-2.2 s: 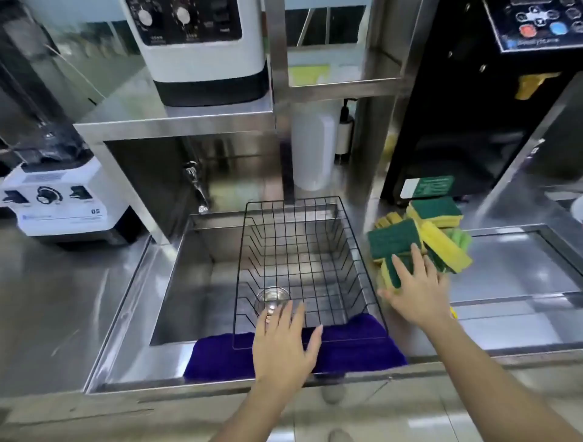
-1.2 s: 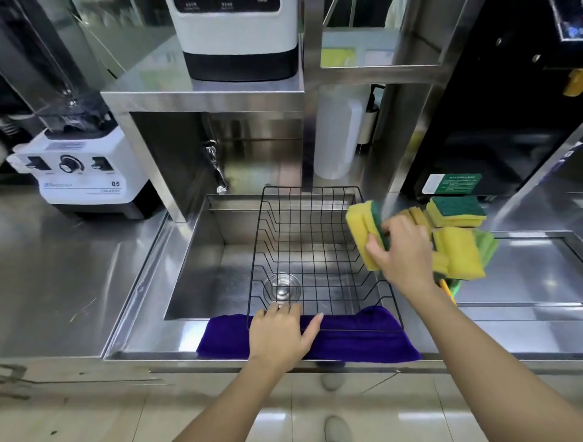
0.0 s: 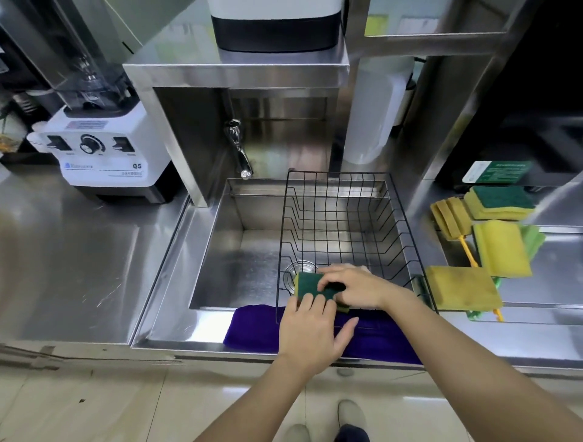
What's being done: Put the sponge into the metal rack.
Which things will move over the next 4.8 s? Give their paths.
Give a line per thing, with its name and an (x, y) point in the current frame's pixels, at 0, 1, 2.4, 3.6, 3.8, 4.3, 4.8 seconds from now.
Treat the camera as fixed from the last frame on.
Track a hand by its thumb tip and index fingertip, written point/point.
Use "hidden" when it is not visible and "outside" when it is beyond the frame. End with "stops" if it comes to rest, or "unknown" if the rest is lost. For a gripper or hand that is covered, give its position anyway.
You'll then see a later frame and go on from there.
green and yellow sponge: (463, 288) (464, 273) (332, 245) (321, 258) stops
dark green and yellow sponge: (502, 248) (502, 248) (502, 248) (502, 248) (495, 237) (505, 203) (379, 193)
left hand: (349, 311)/(324, 312) (412, 323)/(378, 318) (373, 321)/(337, 319) (447, 327)/(408, 321) (442, 326)/(405, 320) (439, 328)/(401, 321) (358, 332)/(338, 308)
right hand: (336, 296)/(316, 290) (453, 290)/(461, 255) (331, 266)/(335, 231) (466, 226)/(465, 219) (472, 252)/(507, 237) (491, 221)/(521, 210) (377, 211)/(392, 192)

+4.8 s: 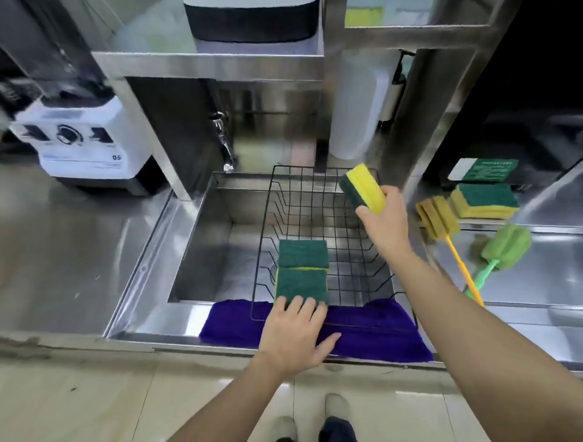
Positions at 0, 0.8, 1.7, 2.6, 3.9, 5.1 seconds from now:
dark green and yellow sponge: (363, 189) (312, 217) (304, 224) stops
green and yellow sponge: (484, 200) (484, 200) (484, 200) (485, 199) (474, 206) (311, 193)
left hand: (336, 328)/(317, 303) (333, 326)/(314, 311) (332, 322)/(314, 312) (410, 331)/(387, 316) (376, 329)/(355, 302) (336, 316)/(319, 305)
right hand: (360, 207)/(376, 188) (320, 200)/(321, 201) (312, 223)/(319, 223) (474, 212)/(477, 192) (482, 225)/(495, 223) (320, 186)/(330, 181)

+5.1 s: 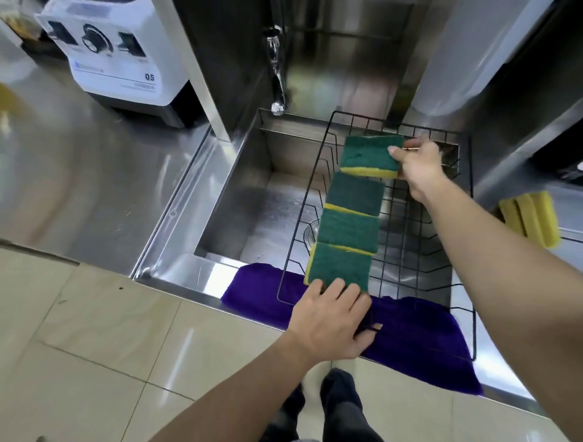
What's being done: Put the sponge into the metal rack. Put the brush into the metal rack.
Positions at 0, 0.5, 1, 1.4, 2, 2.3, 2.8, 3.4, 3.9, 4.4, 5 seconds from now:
green and yellow sponge: (372, 156) (362, 164) stops
yellow sponge brush with orange handle: (533, 223) (533, 223) (533, 223) (544, 263) outside (500, 187) (399, 227) (391, 229) stops
green sponge brush: outside outside outside outside outside outside outside outside outside outside (474, 205)
left hand: (373, 314)/(355, 296) (372, 312)/(355, 299) (370, 311)/(350, 300) (406, 337)/(380, 312) (410, 340)/(383, 312) (413, 339)/(382, 313) (411, 338)/(385, 309) (419, 342)/(390, 316) (453, 356)/(418, 326) (451, 354)/(422, 325) (432, 348)/(405, 318)
right hand: (386, 149)/(400, 144) (377, 159)/(391, 155) (451, 155)/(450, 150) (527, 250)/(537, 246) (576, 229)/(577, 235) (469, 203)/(475, 208) (388, 243)/(392, 244) (437, 221)/(432, 230) outside (568, 308)/(572, 312) (439, 222)/(452, 222)

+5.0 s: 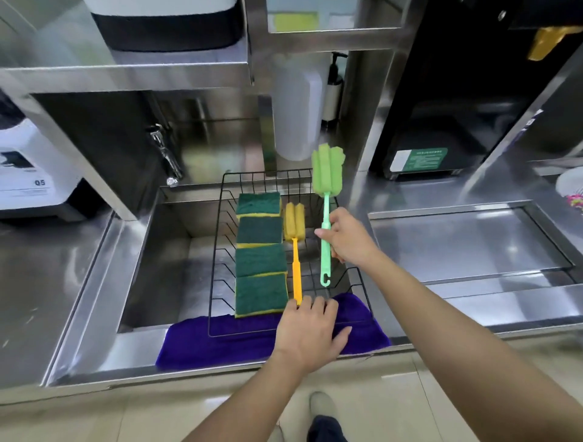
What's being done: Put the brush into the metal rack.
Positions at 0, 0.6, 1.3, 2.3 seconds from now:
yellow sponge brush with orange handle: (295, 248) (295, 248) (297, 253) (295, 260)
green sponge brush: (326, 208) (313, 239) (314, 243) (313, 245)
left hand: (346, 324)/(324, 312) (344, 327)/(324, 311) (303, 227)/(283, 190) (304, 239)/(298, 204)
right hand: (317, 228)/(326, 226) (321, 255)/(320, 255) (303, 232)/(315, 183) (310, 236)/(306, 202)

